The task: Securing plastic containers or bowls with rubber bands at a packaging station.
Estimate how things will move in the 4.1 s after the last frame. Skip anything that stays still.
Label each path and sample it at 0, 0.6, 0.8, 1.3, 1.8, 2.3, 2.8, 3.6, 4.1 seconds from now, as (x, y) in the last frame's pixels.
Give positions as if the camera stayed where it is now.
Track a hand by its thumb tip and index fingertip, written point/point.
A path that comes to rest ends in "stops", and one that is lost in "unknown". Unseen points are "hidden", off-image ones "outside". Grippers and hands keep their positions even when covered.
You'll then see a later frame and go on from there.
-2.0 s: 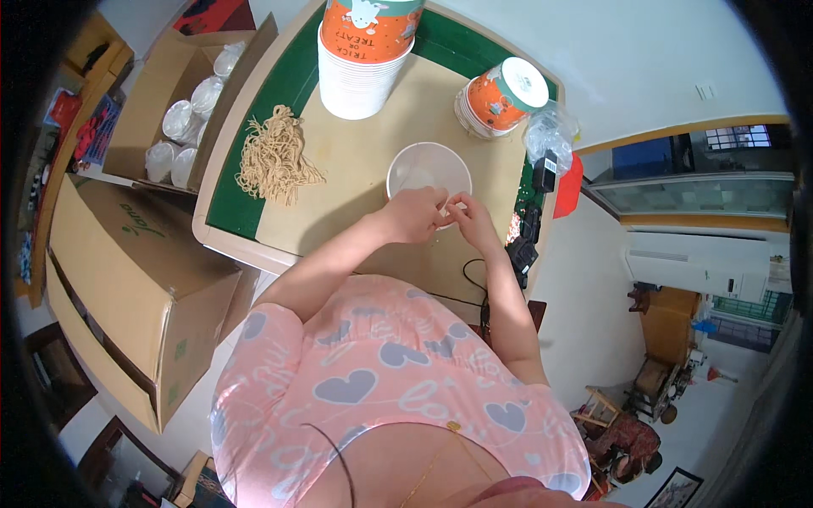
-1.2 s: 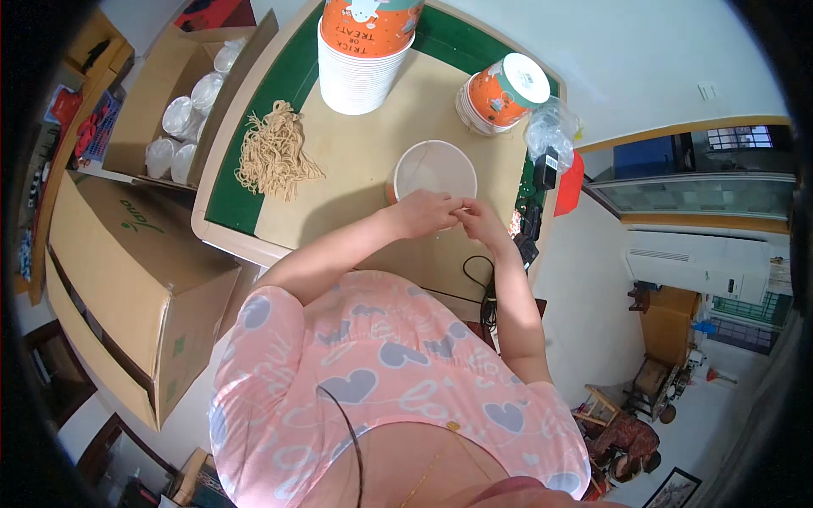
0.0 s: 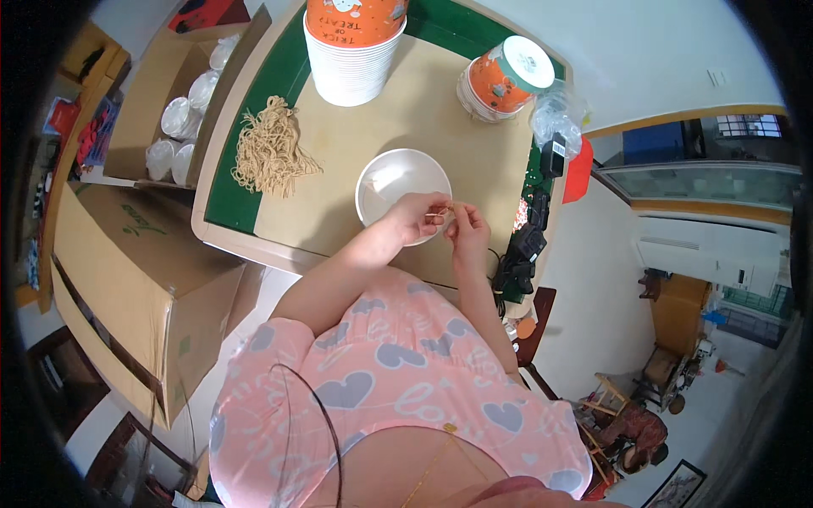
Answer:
orange Halloween paper bucket: (403, 196) (397, 200) (396, 199) (397, 199) (396, 199) (395, 199) (394, 200) (390, 202) (385, 199)
piece of tan twine: (438, 213) (426, 211) (429, 207) (429, 203) (424, 200) (423, 204) (413, 204) (415, 203) (418, 198)
left hand: (446, 199)/(446, 203) (433, 196)/(435, 202) (431, 198)/(433, 201) (427, 201)/(430, 201) (424, 205)/(427, 201) (416, 204)/(417, 198) (405, 203)/(408, 195) (407, 200)/(405, 200) (413, 198)/(411, 197)
right hand: (457, 206)/(454, 207) (442, 209)/(441, 200) (441, 212)/(440, 201) (437, 208)/(434, 207) (435, 207)/(435, 206) (426, 211)/(431, 202) (422, 210)/(425, 208) (425, 213)/(427, 210) (422, 207)/(424, 201)

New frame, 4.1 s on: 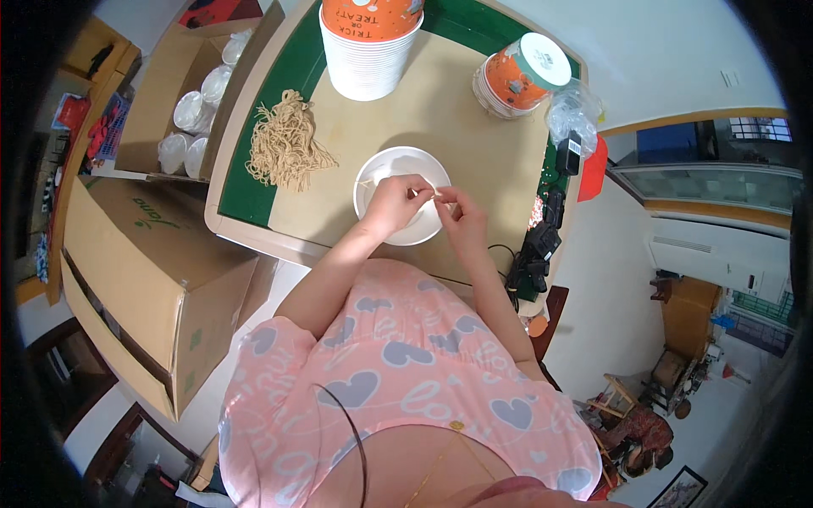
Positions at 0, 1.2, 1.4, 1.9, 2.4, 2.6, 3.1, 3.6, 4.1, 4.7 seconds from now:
orange Halloween paper bucket: (401, 194) (400, 193) (403, 191) (407, 204) (412, 210) (411, 212) (417, 212) (418, 225) (421, 227) (426, 237)
piece of tan twine: (434, 193) (446, 193) (450, 195) (457, 200) (462, 206) (462, 204) (463, 206) (462, 206) (455, 186) hidden
left hand: (429, 193)/(428, 192) (440, 193)/(439, 189) (442, 201)/(439, 193) (454, 197)/(447, 199) (455, 200)/(452, 202) (458, 200)/(453, 204) (463, 215)/(454, 216) (456, 225)/(455, 224) (383, 186)/(387, 189) (391, 201)/(390, 217)
right hand: (438, 203)/(440, 197) (451, 195)/(451, 192) (457, 196)/(458, 191) (462, 204)/(462, 198) (465, 211)/(470, 198) (465, 208)/(470, 200) (462, 207)/(466, 204) (461, 201)/(464, 197) (465, 189)/(462, 189) (453, 213)/(451, 222)

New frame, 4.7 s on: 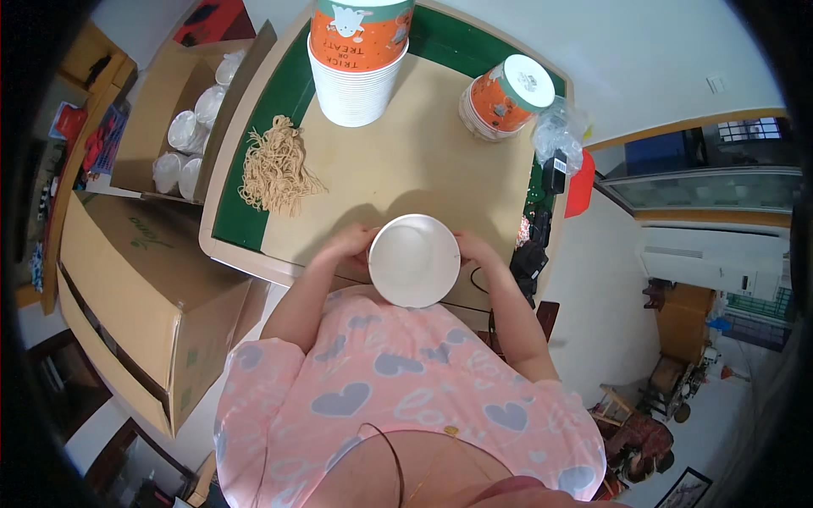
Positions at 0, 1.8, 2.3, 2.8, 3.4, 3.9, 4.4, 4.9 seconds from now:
orange Halloween paper bucket: (414, 260) (508, 91) stops
left hand: (379, 226)/(378, 242) (376, 238)/(373, 213) (375, 258)/(384, 243) (407, 257)/(422, 240) (358, 277)/(368, 261) (418, 223)/(427, 211) (393, 243)/(395, 217) (448, 253)/(454, 232)
right hand: (440, 236)/(439, 245) (535, 155)/(539, 131) (431, 289)/(429, 265) (434, 294)/(428, 268) (404, 260)/(404, 234) (427, 273)/(430, 250) (441, 233)/(447, 211) (453, 218)/(457, 198)

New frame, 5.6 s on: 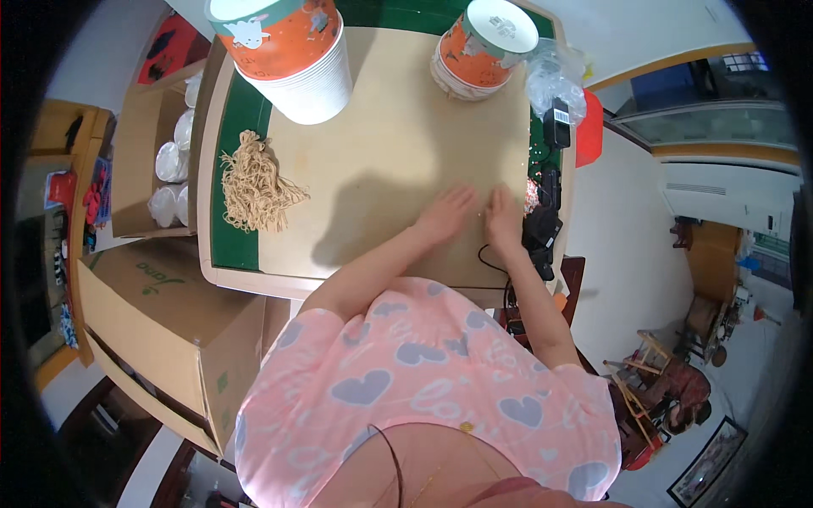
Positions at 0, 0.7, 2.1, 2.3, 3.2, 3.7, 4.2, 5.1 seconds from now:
orange Halloween paper bucket: (277, 30) (277, 30) (277, 30) (277, 30) (237, 11) (421, 170) (411, 184) (411, 184)
piece of tan twine: hidden hidden hidden hidden hidden hidden (302, 179) (410, 275)
left hand: (457, 217)/(468, 196) (387, 209)/(384, 185) (378, 205)/(378, 182) (341, 180)/(331, 159) unknown
right hand: (480, 214)/(487, 192) (480, 234)/(487, 211) (502, 201)/(516, 179) (511, 187)/(517, 170) (319, 1)/outside (471, 158)/(469, 138) (478, 190)/(494, 166) (467, 226)/(456, 231)

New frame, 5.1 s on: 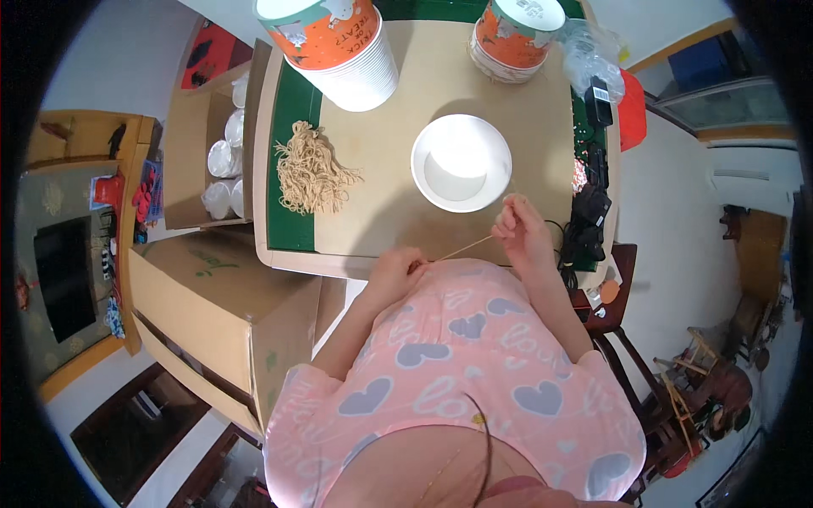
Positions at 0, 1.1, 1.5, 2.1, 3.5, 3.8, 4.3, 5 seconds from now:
orange Halloween paper bucket: (461, 163) (461, 163) (459, 151) (471, 135) (453, 139) (453, 143) (459, 145) (462, 145)
piece of tan twine: (462, 249) (503, 201) (486, 166) (492, 165) (488, 169) (490, 176) (496, 170) (495, 165)
left hand: (426, 267)/(422, 265) (407, 158)/(425, 143) (470, 179)/(468, 172) (472, 165)/(473, 158) (482, 170)/(486, 162) (481, 166)/(483, 163) (482, 162)/(485, 162) (486, 153)/(483, 142)
right hand: (516, 199)/(506, 204) (510, 209)/(502, 206) (491, 177)/(490, 170) (496, 174)/(496, 165) (495, 175)/(490, 170) (502, 182)/(501, 171) (500, 176)/(500, 145) (501, 171)/(503, 157)

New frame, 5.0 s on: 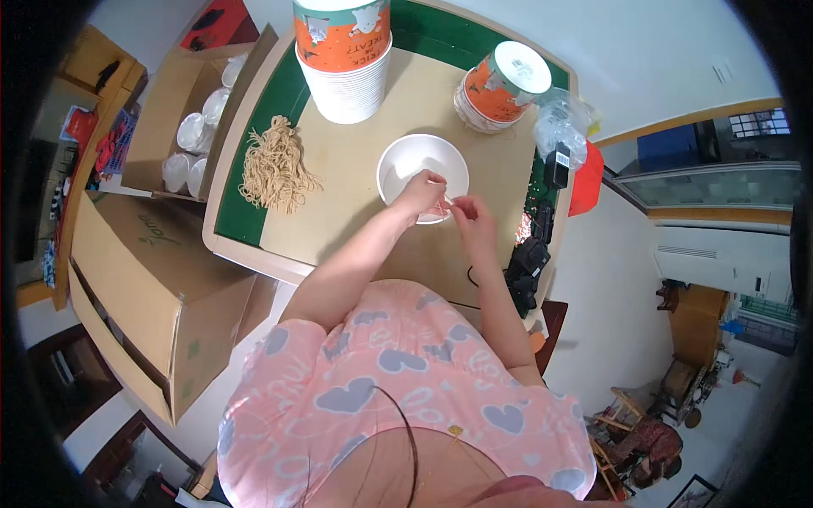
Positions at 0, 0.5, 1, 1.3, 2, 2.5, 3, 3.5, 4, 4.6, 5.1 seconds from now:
left hand: (443, 189)/(442, 179) (447, 210)/(446, 203) (448, 206)/(445, 204) (449, 206)/(445, 204) (441, 187)/(440, 195) (443, 196)/(437, 198) (444, 216)/(446, 212) (443, 218)/(444, 213) (439, 208)/(439, 203) (438, 206)/(435, 204) (430, 201)/(427, 201)
right hand: (453, 209)/(458, 196) (455, 205)/(456, 204) (463, 202)/(463, 194) (463, 201)/(466, 200) (450, 198)/(455, 198) (446, 205)/(449, 203) (456, 208)/(453, 209) stops

